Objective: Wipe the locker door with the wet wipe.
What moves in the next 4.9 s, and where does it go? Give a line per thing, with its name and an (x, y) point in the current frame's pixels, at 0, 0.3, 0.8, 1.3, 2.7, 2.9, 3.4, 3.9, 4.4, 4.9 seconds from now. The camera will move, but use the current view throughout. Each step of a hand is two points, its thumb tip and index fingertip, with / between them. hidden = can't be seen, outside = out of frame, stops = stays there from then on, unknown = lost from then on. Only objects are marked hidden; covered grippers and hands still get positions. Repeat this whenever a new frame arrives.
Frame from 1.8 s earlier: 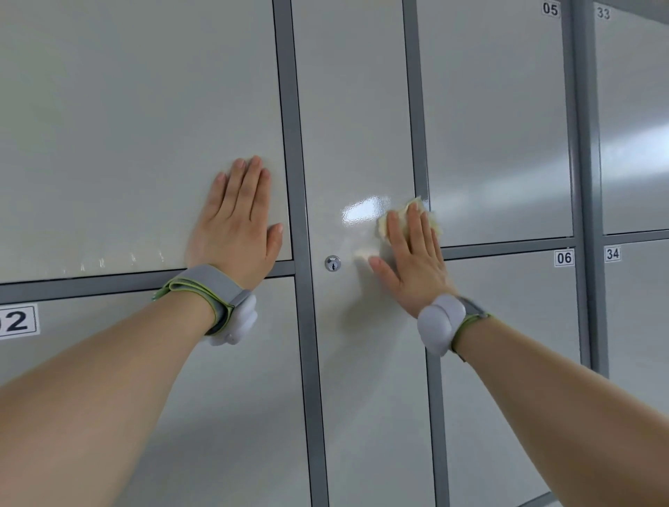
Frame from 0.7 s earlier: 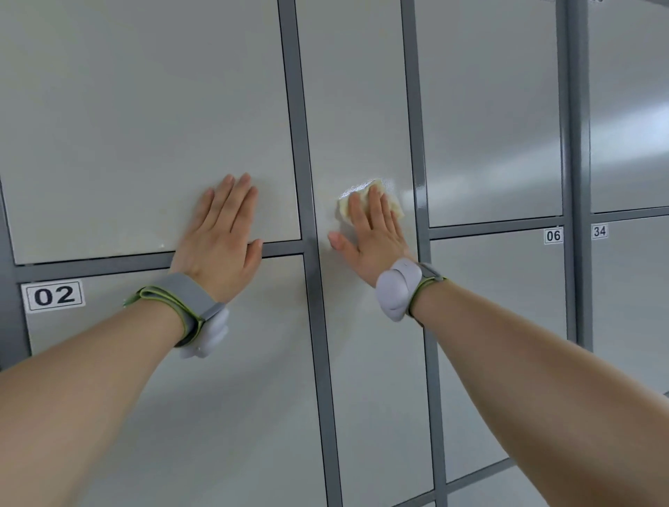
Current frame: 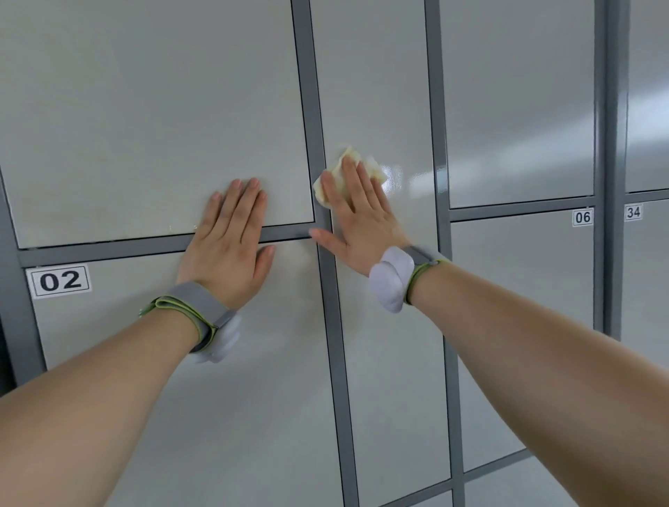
pale yellow wet wipe: (348, 179) (343, 233) (360, 265) (347, 273) (398, 240) (399, 263) (406, 262) (414, 248) (421, 231) (421, 237)
right hand: (310, 227)/(327, 173) (319, 287)/(320, 232) (346, 317)/(340, 264) (326, 321)/(329, 264) (358, 272)/(382, 225) (358, 299)/(382, 252) (364, 299)/(392, 250) (367, 280)/(400, 232) (376, 257)/(407, 214) (379, 265)/(410, 222)

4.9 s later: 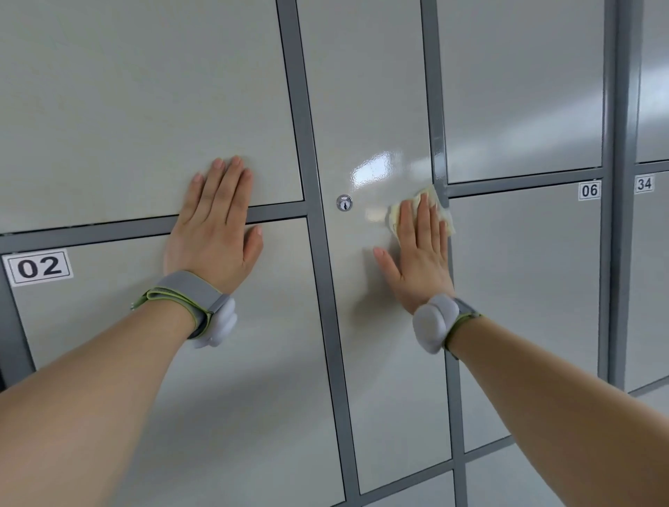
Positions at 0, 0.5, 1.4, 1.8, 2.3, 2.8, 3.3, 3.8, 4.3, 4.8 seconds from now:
pale yellow wet wipe: (419, 215) (424, 229) (421, 216) (407, 249) (385, 267) (377, 269) (372, 283) (359, 288) (349, 293) (349, 294)
left hand: (253, 218)/(240, 165) (254, 218)/(241, 167) (252, 219)/(240, 166) (253, 219)/(240, 166) (253, 217)/(239, 166) (253, 218)/(241, 166) (248, 222)/(240, 170) (247, 225)/(241, 175) stops
right hand: (375, 246)/(407, 200) (377, 258)/(409, 212) (380, 240)/(410, 198) (369, 280)/(393, 233) (358, 293)/(380, 249) (356, 295)/(371, 254) (363, 302)/(369, 266) (346, 307)/(356, 272) (349, 316)/(344, 276) (353, 323)/(345, 279)

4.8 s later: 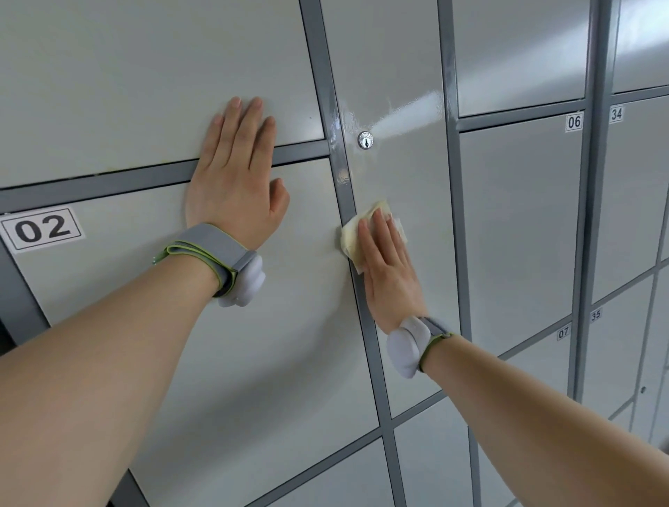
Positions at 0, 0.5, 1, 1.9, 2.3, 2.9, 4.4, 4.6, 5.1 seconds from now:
pale yellow wet wipe: (370, 235) (380, 233) (400, 219) (415, 212) (429, 237) (437, 231) (440, 290) (426, 244) (409, 253)
left hand: (268, 170)/(259, 115) (268, 170)/(259, 115) (267, 171)/(259, 115) (331, 200)/(320, 144) (348, 206)/(332, 152) (346, 205)/(332, 150) (343, 208)/(332, 155) (344, 207)/(332, 156) (313, 249)/(302, 194)
right hand: (375, 263)/(367, 220) (373, 254)/(378, 218) (392, 235)/(398, 201) (418, 236)/(419, 189) (431, 261)/(433, 218) (433, 250)/(439, 213) (427, 306)/(443, 271) (417, 259)/(430, 228) (397, 264)/(410, 236)

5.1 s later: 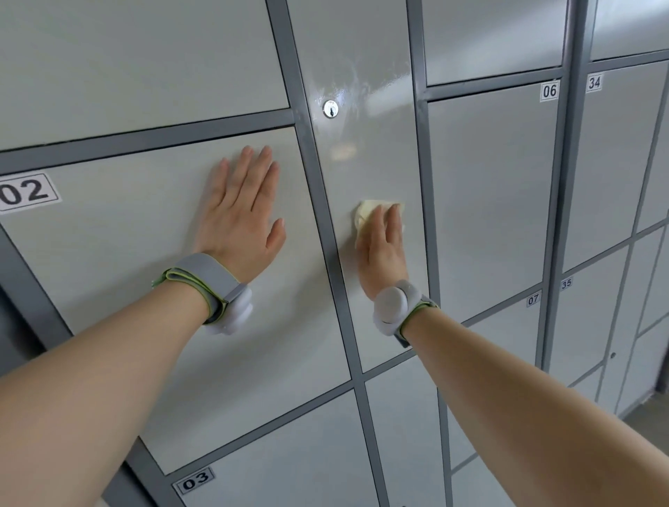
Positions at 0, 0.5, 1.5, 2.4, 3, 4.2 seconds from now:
pale yellow wet wipe: (377, 221) (375, 235) (360, 254) (341, 263) (361, 285) (402, 265)
left hand: (279, 214)/(269, 161) (254, 228)/(238, 174) (251, 225)/(236, 174) (251, 226)/(236, 173) (250, 224)/(237, 173) (310, 246)/(294, 199)
right hand: (366, 231)/(380, 205) (359, 249)/(377, 219) (354, 278)/(363, 240) (336, 288)/(345, 250) (346, 308)/(365, 271) (381, 286)/(404, 254)

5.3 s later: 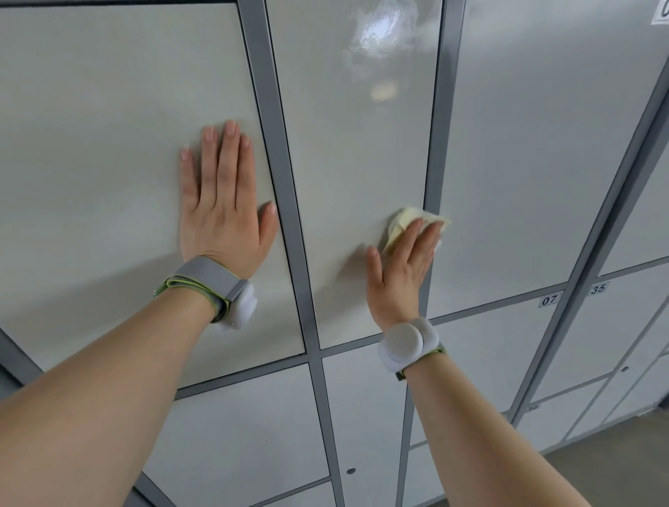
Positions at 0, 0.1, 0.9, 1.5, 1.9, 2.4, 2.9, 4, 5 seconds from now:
pale yellow wet wipe: (415, 230) (419, 202) (404, 260) (386, 281) (372, 280) (339, 272) (330, 276) (313, 311) (372, 302)
left hand: (263, 191)/(234, 129) (264, 192)/(235, 130) (268, 200)/(241, 135) (268, 207)/(249, 142) (266, 209)/(249, 143) (217, 260)/(202, 199) stops
right hand: (371, 241)/(421, 216) (378, 217)/(423, 190) (369, 267)/(408, 246) (349, 284)/(395, 269) (335, 287)/(382, 267) (297, 285)/(346, 257) (284, 289)/(335, 259) (269, 327)/(325, 294) (335, 303)/(381, 290)

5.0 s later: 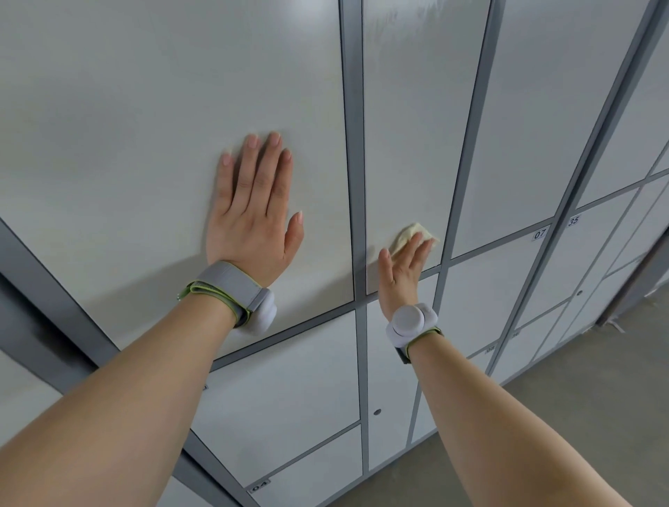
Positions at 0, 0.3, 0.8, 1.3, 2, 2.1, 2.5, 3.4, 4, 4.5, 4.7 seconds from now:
pale yellow wet wipe: (413, 243) (427, 241) (437, 246) (440, 253) (433, 203) (426, 176) (367, 114) outside outside hidden hidden
left hand: (291, 203)/(277, 144) (291, 202)/(277, 143) (290, 201)/(276, 143) (289, 202)/(276, 143) (290, 206)/(277, 143) (281, 199)/(268, 134) (187, 61)/outside outside unknown
right hand: (380, 247)/(417, 232) (395, 238)/(429, 233) (410, 237)/(440, 239) (422, 240)/(446, 249) (398, 201)/(436, 194) (392, 181)/(432, 163) (323, 139)/(356, 94) outside outside unknown

